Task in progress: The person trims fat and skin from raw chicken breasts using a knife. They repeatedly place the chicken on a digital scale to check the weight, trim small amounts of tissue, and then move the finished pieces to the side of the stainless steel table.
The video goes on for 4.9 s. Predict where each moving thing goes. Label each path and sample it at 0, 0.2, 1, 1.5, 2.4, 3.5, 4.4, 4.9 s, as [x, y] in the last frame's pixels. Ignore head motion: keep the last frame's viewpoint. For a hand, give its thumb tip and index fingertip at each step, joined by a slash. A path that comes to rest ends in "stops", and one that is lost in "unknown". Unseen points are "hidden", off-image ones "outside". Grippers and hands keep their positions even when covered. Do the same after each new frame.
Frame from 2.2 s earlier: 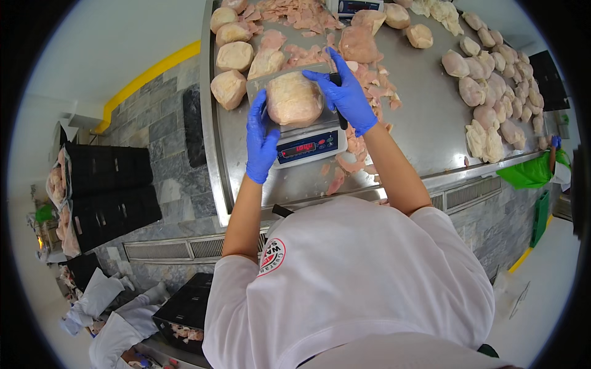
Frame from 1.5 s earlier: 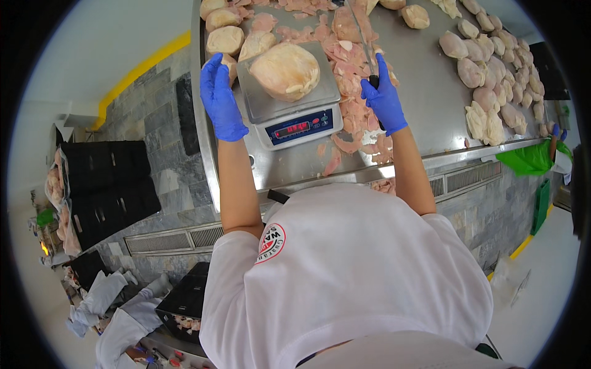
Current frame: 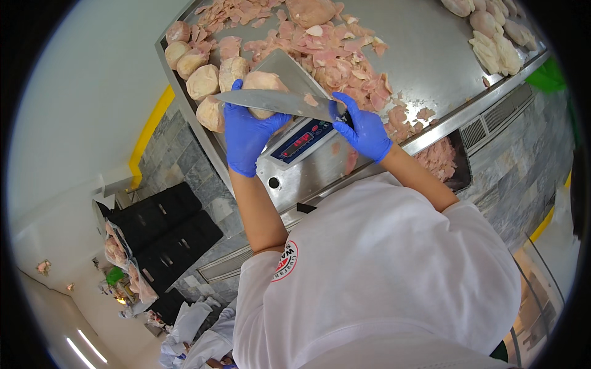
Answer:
large knife with black handle: [297, 105] [293, 107] [256, 72] [312, 119] [260, 92] [304, 59] [313, 64] [359, 57]
rounded raw chicken breast: [264, 94] [266, 96] [280, 107] [278, 100] [280, 105] [273, 107] stops
left hand: [291, 113]/[243, 82] [293, 120]/[245, 83] [290, 139]/[263, 79] [302, 126]/[255, 83] [298, 136]/[263, 80] [259, 80]/[255, 55] [301, 39]/[311, 25] [240, 52]/[233, 20]
right hand: [333, 125]/[338, 94] [331, 122]/[333, 90] [284, 82]/[275, 68] [349, 129]/[352, 98] [304, 99]/[297, 78] [334, 75]/[324, 67] [338, 72]/[340, 59] [371, 80]/[382, 56]

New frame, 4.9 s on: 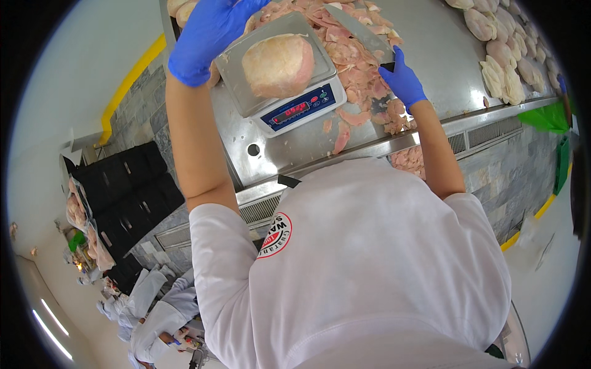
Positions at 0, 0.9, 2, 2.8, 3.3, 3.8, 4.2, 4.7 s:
large knife with black handle: [371, 43] hidden [365, 50] [365, 50] [365, 44] [382, 23] [315, 73] [298, 72]
rounded raw chicken breast: [278, 65] [164, 150] hidden hidden hidden hidden hidden hidden
large raw chicken breast: outside outside [440, 42] [287, 51] [266, 55] [266, 55] [265, 51] [262, 47]
left hand: outside [155, 164]/[160, 143] [365, 88]/[362, 71] [280, 55]/[244, 40] [181, 93]/[168, 83] [213, 82]/[182, 56] [263, 64]/[232, 19] [263, 69]/[244, 24]
right hand: [377, 68]/[394, 49] [253, 3]/outside [449, 42]/[445, 35] [312, 45]/[304, 30] [380, 72]/[391, 45] [383, 57]/[408, 36] [366, 89]/[375, 50] [333, 76]/[335, 31]

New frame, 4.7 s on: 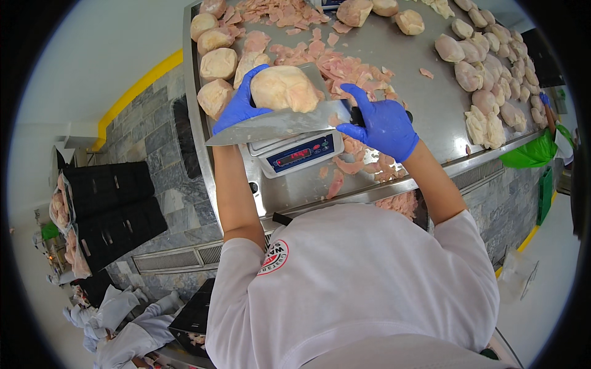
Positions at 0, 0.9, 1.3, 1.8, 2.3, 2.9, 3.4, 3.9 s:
large knife with black handle: [309, 121] [295, 88] [267, 59] [318, 102] [299, 108] [296, 75] [338, 62] [345, 66]
large raw chicken breast: [284, 93] [287, 102] [289, 103] [287, 106] [294, 104] [291, 107] [292, 104] [286, 102]
pale slice of chicken skin: hidden [304, 91] [291, 61] [324, 66] [354, 73] stops
left hand: [279, 114]/[267, 67] [270, 110]/[266, 69] [268, 110]/[262, 69] [292, 118]/[248, 80] [283, 118]/[281, 72] [278, 122]/[275, 73] [265, 118]/[248, 90] [247, 97]/[254, 85]
right hand: [340, 129]/[347, 88] [336, 102]/[335, 77] [294, 72]/[293, 54] [354, 132]/[365, 100] [335, 124]/[339, 89] [329, 96]/[315, 79] [334, 81]/[340, 69] [329, 94]/[341, 72]

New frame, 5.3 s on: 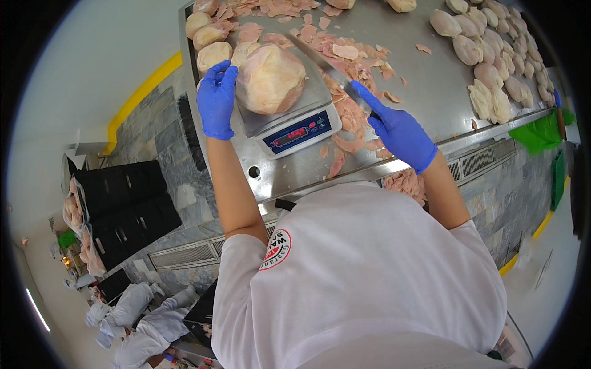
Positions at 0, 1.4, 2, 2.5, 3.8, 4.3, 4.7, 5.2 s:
large knife with black handle: [338, 76] [323, 67] [286, 57] [315, 84] [293, 56] [320, 77] [295, 56] [325, 71]
left hand: [232, 66]/[228, 61] [274, 71]/[235, 57] [280, 65]/[248, 52] [274, 65]/[249, 51] [294, 79]/[253, 54] [281, 89]/[254, 46] [291, 93]/[252, 63] [287, 85]/[244, 64]
right hand: [372, 121]/[359, 83] [349, 110]/[329, 71] [314, 84]/[292, 52] [333, 124]/[319, 85] [307, 75]/[291, 43] [343, 111]/[329, 74] [320, 99]/[303, 61] [338, 96]/[327, 61]

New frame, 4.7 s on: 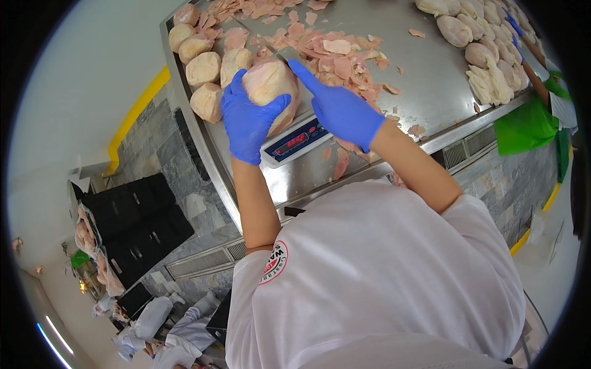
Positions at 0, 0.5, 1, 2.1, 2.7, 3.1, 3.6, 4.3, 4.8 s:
large knife with black handle: [286, 61] [320, 74] [303, 75] [304, 104] [257, 71] [345, 68] [284, 102] [313, 58] [306, 100]
large raw chicken breast: [269, 95] [266, 91] [265, 93] [274, 90] [279, 91] [283, 91] [289, 83] [290, 90] [276, 86]
left hand: [287, 100]/[242, 73] [281, 92]/[234, 75] [281, 88]/[233, 75] [280, 101]/[258, 63] [289, 108]/[264, 67] [286, 111]/[270, 57] [295, 118]/[277, 64] [294, 107]/[267, 57] [277, 103]/[249, 62]
right hand: [317, 103]/[296, 65] [336, 99]/[320, 62] [311, 99]/[295, 62] [332, 120]/[342, 88] [288, 78]/[286, 54] [338, 71]/[335, 58] [317, 103]/[312, 64] [316, 71]/[310, 46] [335, 115]/[335, 77]

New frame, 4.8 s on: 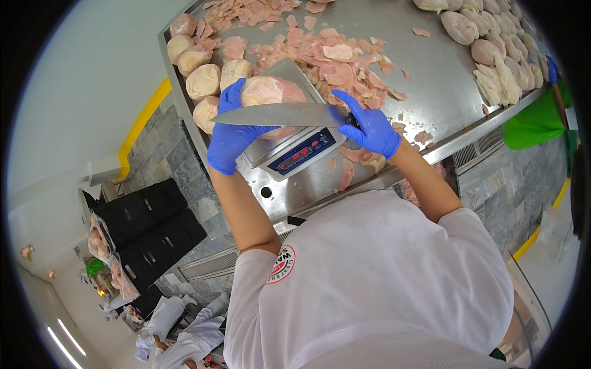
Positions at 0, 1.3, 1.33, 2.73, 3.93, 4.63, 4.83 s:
large knife with black handle: [305, 115] [277, 118] [286, 118] [287, 114] [333, 102] [297, 86] [295, 85]
large raw chicken breast: [273, 103] [272, 108] [274, 108] [277, 116] [276, 113] stops
left hand: [276, 121]/[244, 80] [281, 121]/[243, 85] [284, 121]/[245, 83] [286, 133]/[254, 92] [292, 108]/[243, 93] [290, 112]/[243, 95] [288, 111]/[242, 92]
right hand: [336, 130]/[335, 88] [314, 130]/[309, 93] [320, 131]/[314, 95] [326, 120]/[315, 80] [375, 137]/[347, 106] [337, 109]/[299, 85] [335, 110]/[299, 87]

